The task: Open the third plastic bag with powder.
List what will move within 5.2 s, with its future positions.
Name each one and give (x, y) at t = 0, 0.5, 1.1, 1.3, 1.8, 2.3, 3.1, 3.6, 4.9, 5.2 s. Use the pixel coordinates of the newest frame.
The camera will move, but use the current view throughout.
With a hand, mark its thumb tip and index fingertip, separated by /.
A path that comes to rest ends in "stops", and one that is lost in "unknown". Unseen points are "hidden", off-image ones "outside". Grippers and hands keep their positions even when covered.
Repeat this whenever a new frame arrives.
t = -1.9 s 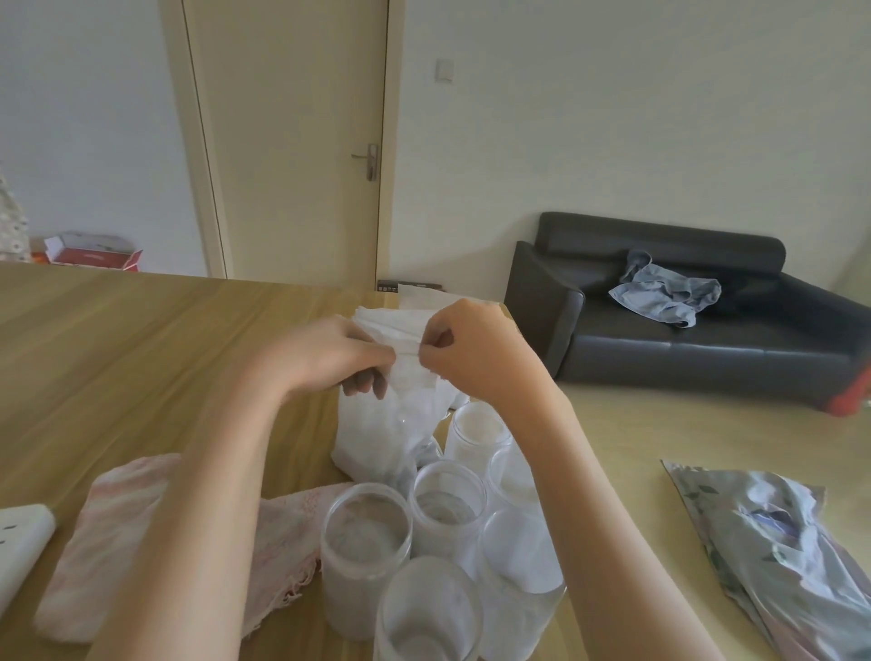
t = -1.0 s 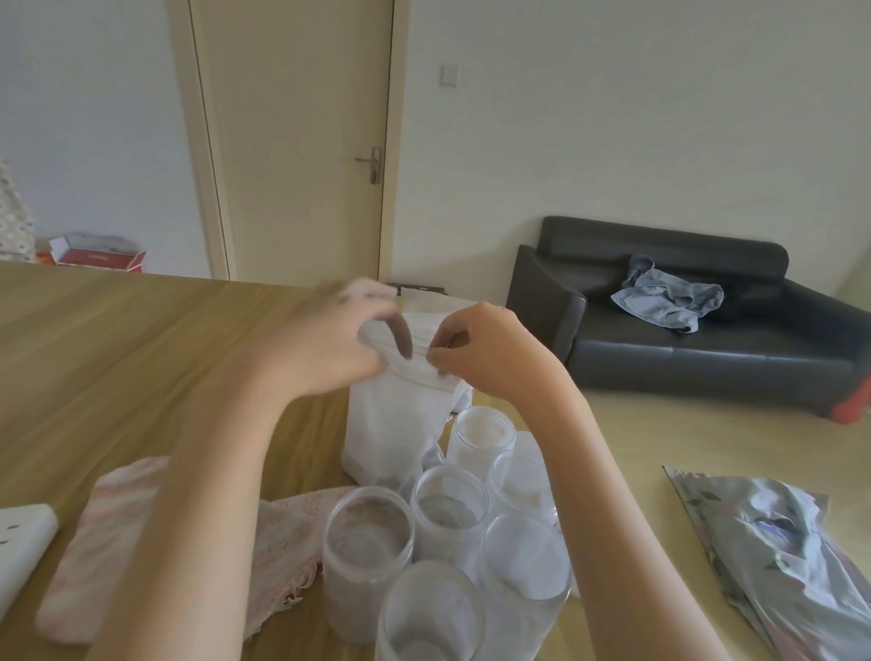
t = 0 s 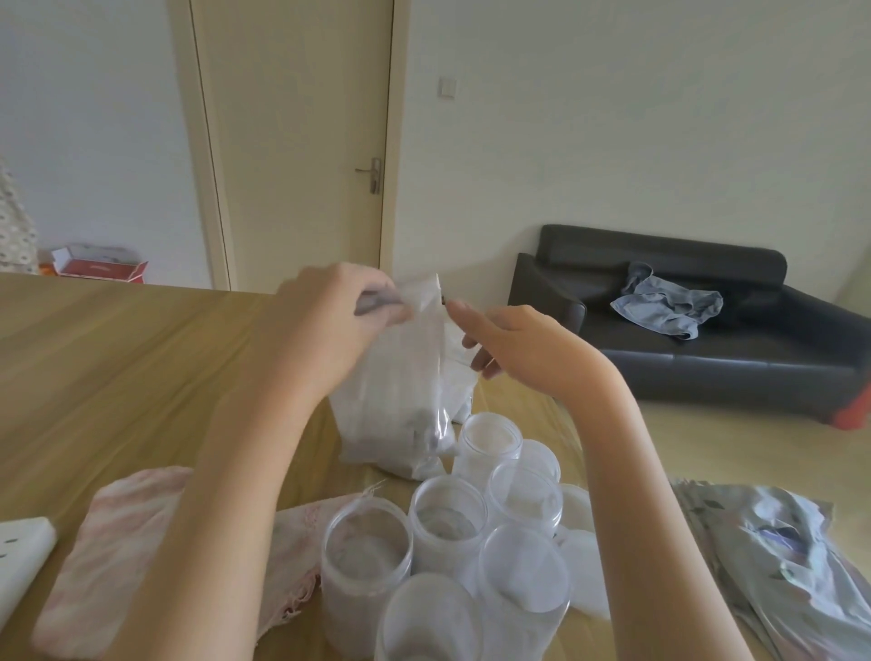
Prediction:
clear plastic bag with powder: (393, 377) (381, 347) (402, 316) (415, 311) (424, 313) (413, 300) (406, 298) (442, 299) (416, 329) (405, 325)
small transparent plastic cup: (486, 450) (486, 450) (486, 450) (486, 450) (486, 450) (486, 450) (486, 450) (486, 450) (471, 453) (434, 463)
left hand: (416, 306)/(396, 321) (407, 223)/(413, 241) (328, 180)/(344, 204) (361, 206)/(367, 231) (406, 223)/(422, 263) (386, 215)/(405, 240) (377, 210)/(399, 229) (394, 249)/(415, 255) (407, 224)/(419, 256) (395, 219)/(373, 278)
right hand: (444, 301)/(461, 352) (404, 427)/(396, 355) (463, 364)/(438, 337) (496, 356)/(467, 331) (487, 349)/(467, 330) (505, 329)/(489, 331) (497, 326)/(485, 335) (578, 256)/(563, 263) (479, 419)/(476, 421) (447, 422)/(444, 422)

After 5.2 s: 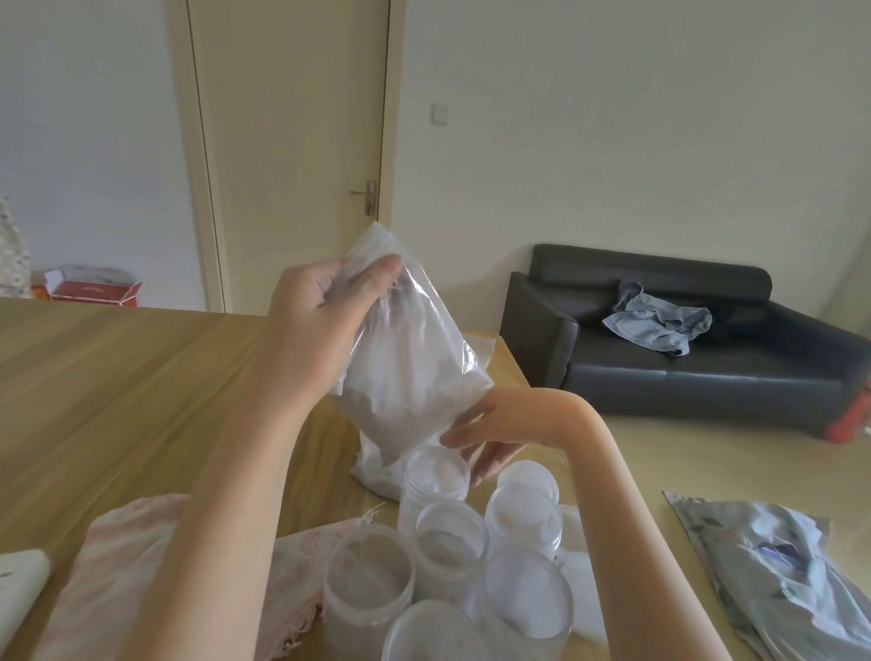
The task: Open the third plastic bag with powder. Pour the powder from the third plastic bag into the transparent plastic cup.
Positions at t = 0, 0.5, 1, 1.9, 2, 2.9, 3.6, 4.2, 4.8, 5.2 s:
clear plastic bag with powder: (406, 352) (408, 336) (445, 335) (487, 378) (487, 379) (488, 382) stops
left hand: (397, 253)/(374, 306) (375, 232)/(369, 280) (405, 266)/(425, 281) (422, 406)/(416, 413) (421, 411)/(412, 415) (416, 436)/(400, 432) (418, 442)/(399, 439) (415, 448)/(390, 443) stops
right hand: (446, 446)/(443, 445) (476, 387)/(453, 359) (538, 317)/(522, 320) (563, 281)/(554, 284) (561, 283)/(551, 284) (550, 285)/(541, 285) (547, 281)/(538, 284) stops

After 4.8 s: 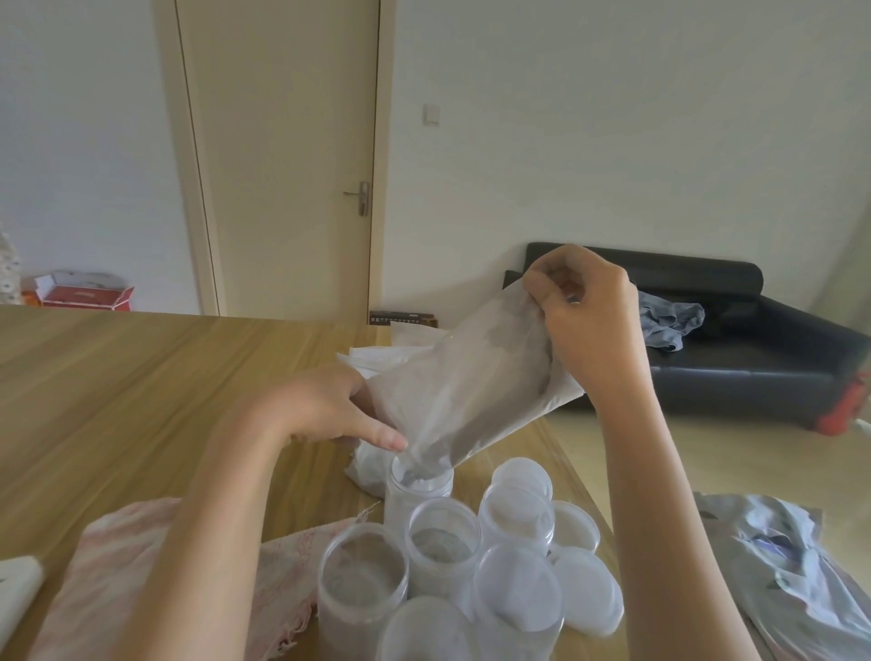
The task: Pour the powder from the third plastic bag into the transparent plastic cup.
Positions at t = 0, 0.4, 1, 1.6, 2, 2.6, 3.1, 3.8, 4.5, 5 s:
left hand: (409, 446)/(379, 441) (409, 447)/(377, 439) (409, 450)/(384, 440) (409, 455)/(385, 443) (408, 457)/(386, 447) (403, 461)/(390, 444) (403, 465)/(393, 443) (404, 463)/(396, 439) stops

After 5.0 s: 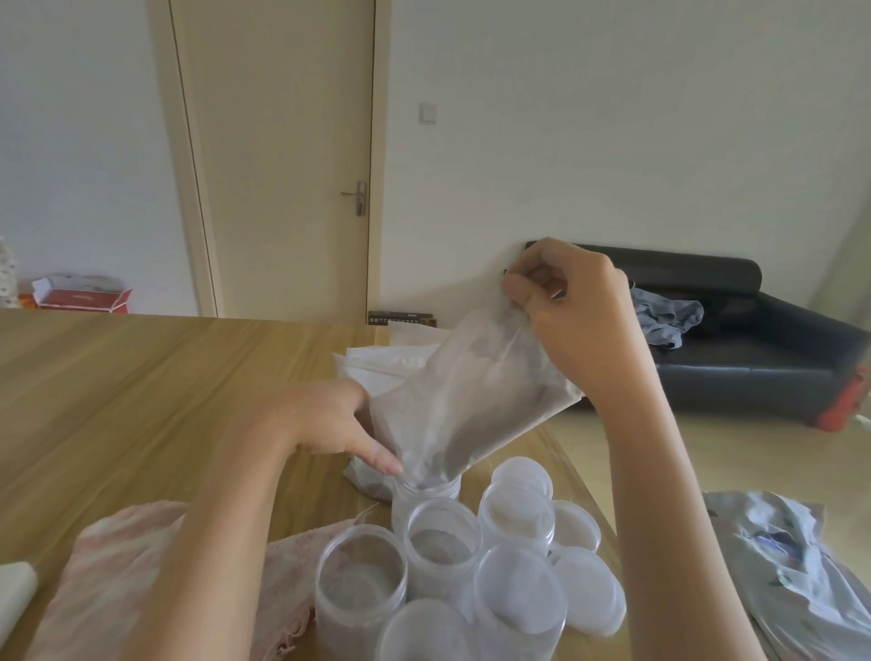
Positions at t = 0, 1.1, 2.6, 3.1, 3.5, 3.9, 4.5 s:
clear plastic bag with powder: (475, 388) (477, 388) (473, 389) (469, 389) (467, 387) (466, 392) (454, 380)
left hand: (403, 468)/(400, 444) (402, 467)/(396, 442) (407, 470)/(406, 441) (401, 470)/(400, 446) (419, 410)/(376, 398) (492, 349)/(472, 353) (451, 328)/(458, 336)
right hand: (515, 276)/(509, 279) (517, 276)/(511, 279) (512, 280)/(506, 284) (508, 280)/(500, 284) (504, 284)/(497, 291) (495, 288)/(485, 293) (507, 349)/(522, 359)

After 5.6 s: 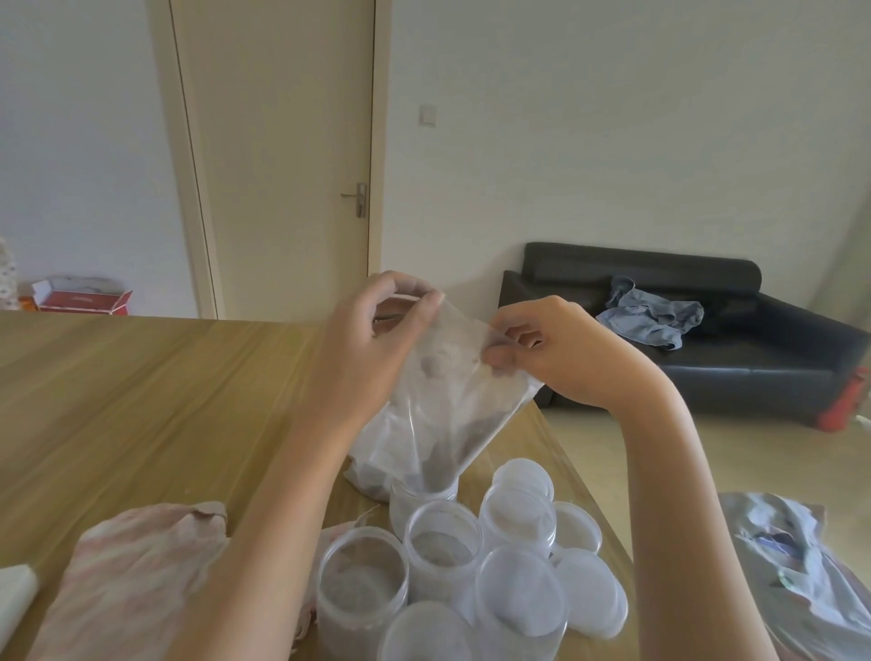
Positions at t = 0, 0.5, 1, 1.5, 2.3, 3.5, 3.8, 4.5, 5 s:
left hand: (435, 292)/(435, 298) (433, 292)/(431, 293) (427, 416)/(419, 392) (417, 417)/(409, 402) (416, 419)/(412, 399) (416, 405)/(412, 393) (414, 408)/(410, 394) (413, 407)/(410, 390) (411, 405)/(404, 386)
right hand: (490, 351)/(483, 358) (492, 344)/(489, 353) (503, 323)/(495, 328) (498, 315)/(491, 321) (503, 314)/(496, 317) (539, 313)/(522, 321) (535, 329)/(524, 330) (520, 325)/(506, 328) (527, 317)/(513, 323)

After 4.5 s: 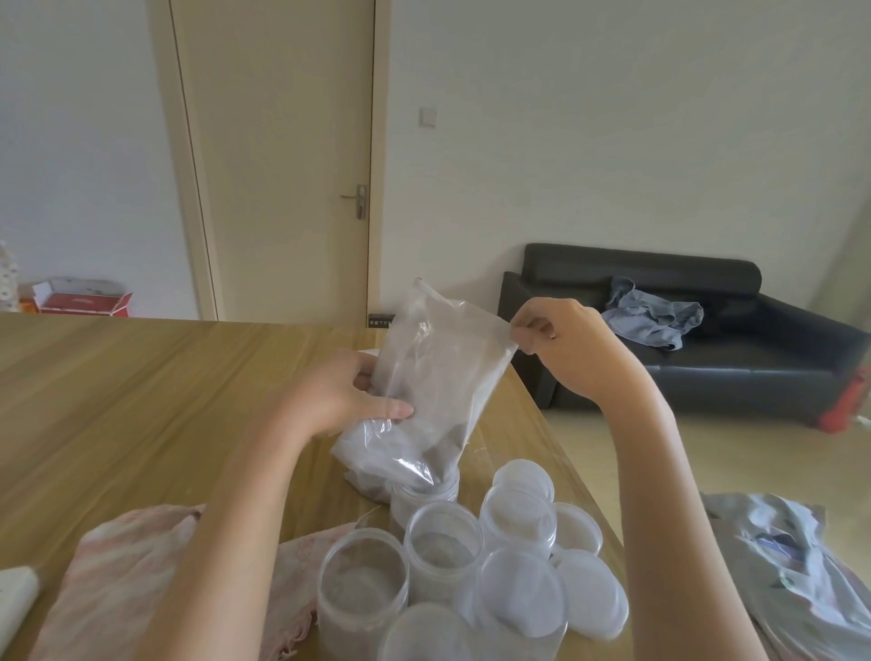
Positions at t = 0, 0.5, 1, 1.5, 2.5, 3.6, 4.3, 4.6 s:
clear plastic bag with powder: (430, 386) (431, 379) (440, 385) (442, 385) (451, 384) (434, 376) (423, 370) (427, 368)
left hand: (413, 408)/(410, 391) (411, 406)/(404, 387) (416, 413)/(415, 392) (338, 348)/(339, 379) (393, 443)/(386, 437) (388, 446)/(408, 440) (380, 440)/(400, 432) (387, 448)/(402, 441)
right hand: (520, 326)/(506, 329) (527, 318)/(513, 324) (485, 321)/(482, 327) (489, 326)/(490, 338) (506, 331)/(503, 343) (477, 341)/(485, 322) (514, 308)/(508, 312) (518, 302)/(510, 307)

